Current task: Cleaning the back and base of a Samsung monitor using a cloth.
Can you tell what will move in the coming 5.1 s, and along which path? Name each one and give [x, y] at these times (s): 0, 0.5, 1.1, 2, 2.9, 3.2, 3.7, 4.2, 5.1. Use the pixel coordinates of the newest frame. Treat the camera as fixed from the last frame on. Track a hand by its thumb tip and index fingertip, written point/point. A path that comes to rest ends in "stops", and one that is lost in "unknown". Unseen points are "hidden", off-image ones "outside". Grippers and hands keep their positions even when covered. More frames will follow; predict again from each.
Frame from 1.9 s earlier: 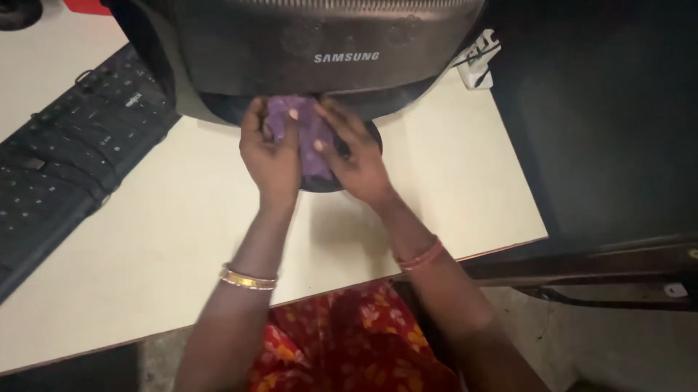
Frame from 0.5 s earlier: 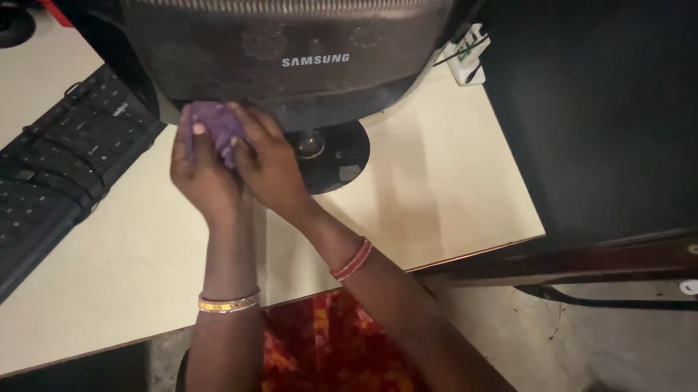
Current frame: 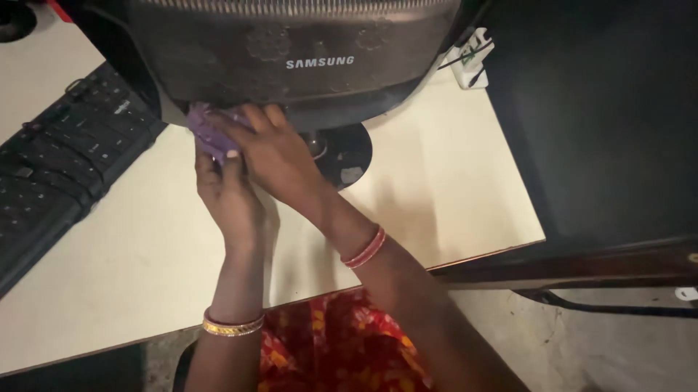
purple cloth: [213, 132] [339, 139] [327, 137] [397, 113] [374, 117] [386, 110] [366, 126] [386, 116] [304, 131]
left hand: [232, 151]/[205, 117] [331, 172]/[330, 142] [323, 169]/[311, 136] [299, 160]/[287, 116] [304, 160]/[296, 120] [302, 161]/[294, 121] [305, 163]/[296, 122] [304, 163]/[294, 122] [292, 165]/[278, 111]
right hand: [238, 147]/[207, 112] [339, 162]/[326, 128] [339, 144]/[332, 120] [397, 132]/[390, 101] [388, 133]/[377, 105] [402, 124]/[391, 94] [390, 145]/[371, 120] [389, 133]/[379, 103] [316, 166]/[306, 130]

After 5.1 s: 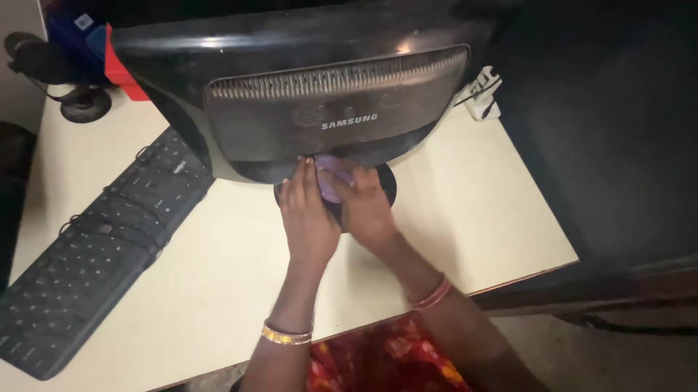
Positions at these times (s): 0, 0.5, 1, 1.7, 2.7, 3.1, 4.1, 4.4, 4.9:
purple cloth: [330, 176] [330, 189] [383, 150] [357, 101] [276, 110] [280, 141] [300, 109] [333, 105] [371, 104]
left hand: [321, 207]/[309, 162] [322, 209]/[311, 164] [291, 194]/[267, 163] [268, 201]/[260, 162] [260, 205]/[261, 163] [257, 206]/[260, 158] [319, 158]/[272, 123] stops
right hand: [343, 206]/[332, 176] [352, 202]/[338, 182] [405, 177]/[386, 147] [376, 133]/[349, 91] [265, 151]/[227, 109] [262, 185]/[233, 155] [312, 130]/[278, 93] [346, 127]/[313, 89] [380, 127]/[352, 88]

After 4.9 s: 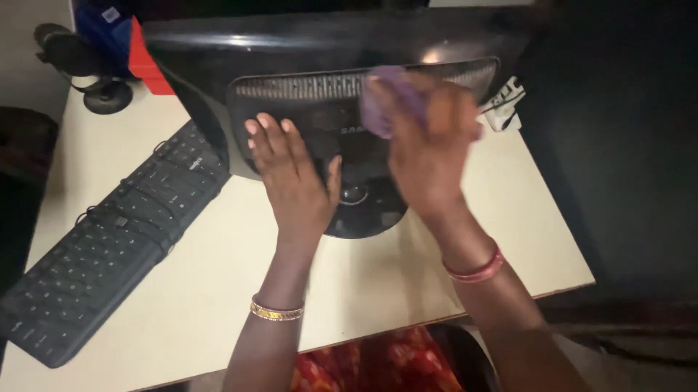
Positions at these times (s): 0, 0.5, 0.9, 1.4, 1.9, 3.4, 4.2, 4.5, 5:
purple cloth: [393, 102] [456, 192] [424, 203] [399, 97] [443, 87] [463, 116] [478, 115] [438, 158] [370, 150]
left hand: [336, 154]/[285, 121] [364, 182]/[337, 137] [392, 210]/[391, 192] [360, 152]/[351, 106] [346, 138]/[342, 90] [341, 145]/[344, 97] [339, 144]/[346, 96] [335, 143]/[344, 92] [338, 139]/[348, 96]
right hand: [400, 126]/[374, 85] [469, 183]/[465, 154] [468, 194]/[467, 160] [416, 137]/[401, 117] [430, 117]/[413, 81] [466, 143]/[476, 95] [484, 152]/[493, 99] [466, 160]/[478, 113] [347, 157]/[344, 142]

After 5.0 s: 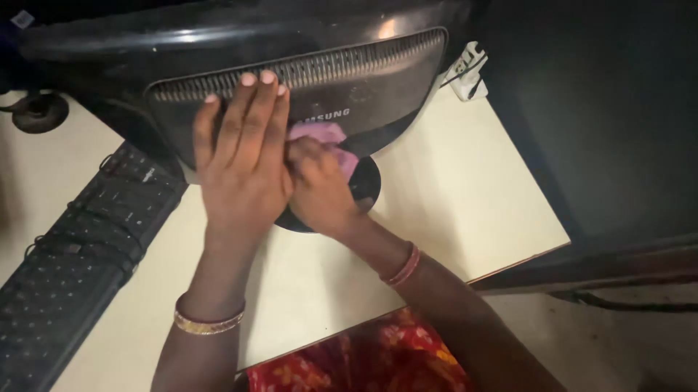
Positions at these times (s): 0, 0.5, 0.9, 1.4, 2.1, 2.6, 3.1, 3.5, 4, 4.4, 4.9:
purple cloth: [325, 144] [347, 123] [365, 106] [363, 109] [333, 95] [381, 88] [363, 89] [381, 83] [427, 96] [421, 107] [415, 134]
left hand: [277, 137]/[280, 89] [269, 135]/[282, 90] [273, 134]/[286, 87] [265, 134]/[275, 87] [245, 150]/[229, 100] [258, 150]/[236, 96] [260, 147]/[239, 92] [259, 146]/[236, 94] [250, 149]/[236, 96] stops
right hand: [302, 154]/[296, 138] [333, 159]/[309, 130] [355, 146]/[336, 110] [347, 143]/[322, 114] [327, 134]/[288, 99] [391, 119]/[368, 61] [373, 126]/[349, 71] [388, 118]/[361, 67] [438, 120]/[436, 66] [440, 120]/[441, 62] [436, 140]/[434, 87]

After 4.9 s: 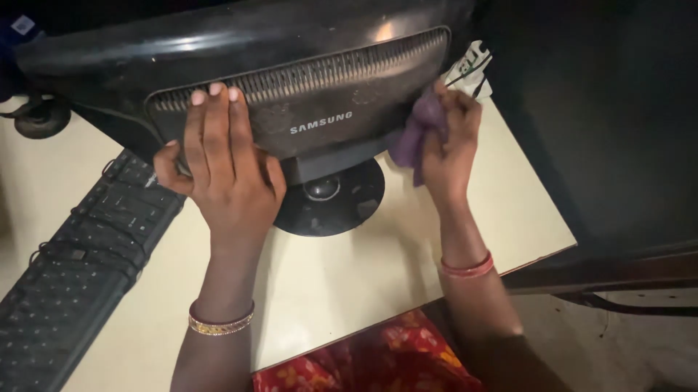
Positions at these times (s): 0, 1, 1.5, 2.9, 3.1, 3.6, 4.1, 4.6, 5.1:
purple cloth: [418, 133] [320, 174] [327, 152] [347, 127] [336, 147] [336, 137] [332, 139] [361, 143] [376, 137]
left hand: [248, 150]/[231, 98] [253, 147]/[234, 103] [255, 150]/[237, 101] [292, 161]/[259, 125] [289, 161]/[258, 124] [285, 161]/[259, 122] stops
right hand: [439, 138]/[437, 84] [338, 182]/[330, 149] [346, 166]/[340, 133] [344, 143]/[325, 119] [342, 164]/[307, 138] [338, 154]/[314, 123] [329, 156]/[300, 134] [356, 166]/[332, 144] [381, 147]/[369, 127]

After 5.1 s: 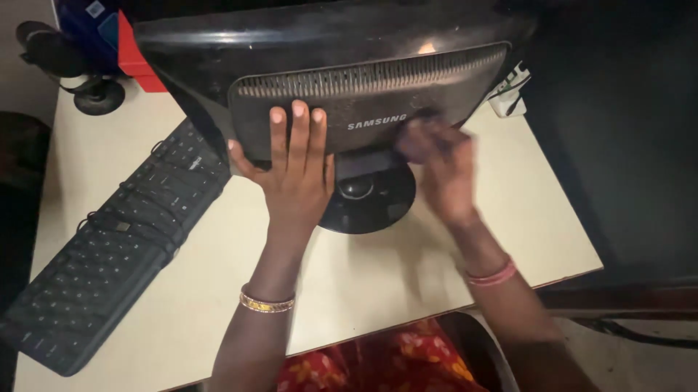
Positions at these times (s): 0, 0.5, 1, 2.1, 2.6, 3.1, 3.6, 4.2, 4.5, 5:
purple cloth: [418, 139] [379, 97] [484, 80] [287, 127] [239, 108] [242, 120] [241, 133] [267, 191] [251, 130] [280, 114]
left hand: [328, 150]/[317, 113] [332, 155]/[321, 121] [330, 152]/[323, 117] [294, 142]/[275, 120] [263, 114]/[252, 83] [260, 131]/[252, 106] [249, 139]/[234, 118] [263, 182]/[253, 169] [263, 147]/[251, 126] [297, 138]/[303, 117]
right hand: [421, 149]/[413, 129] [363, 125]/[342, 100] [489, 111]/[482, 64] [362, 120]/[359, 84] [370, 120]/[370, 80] stops

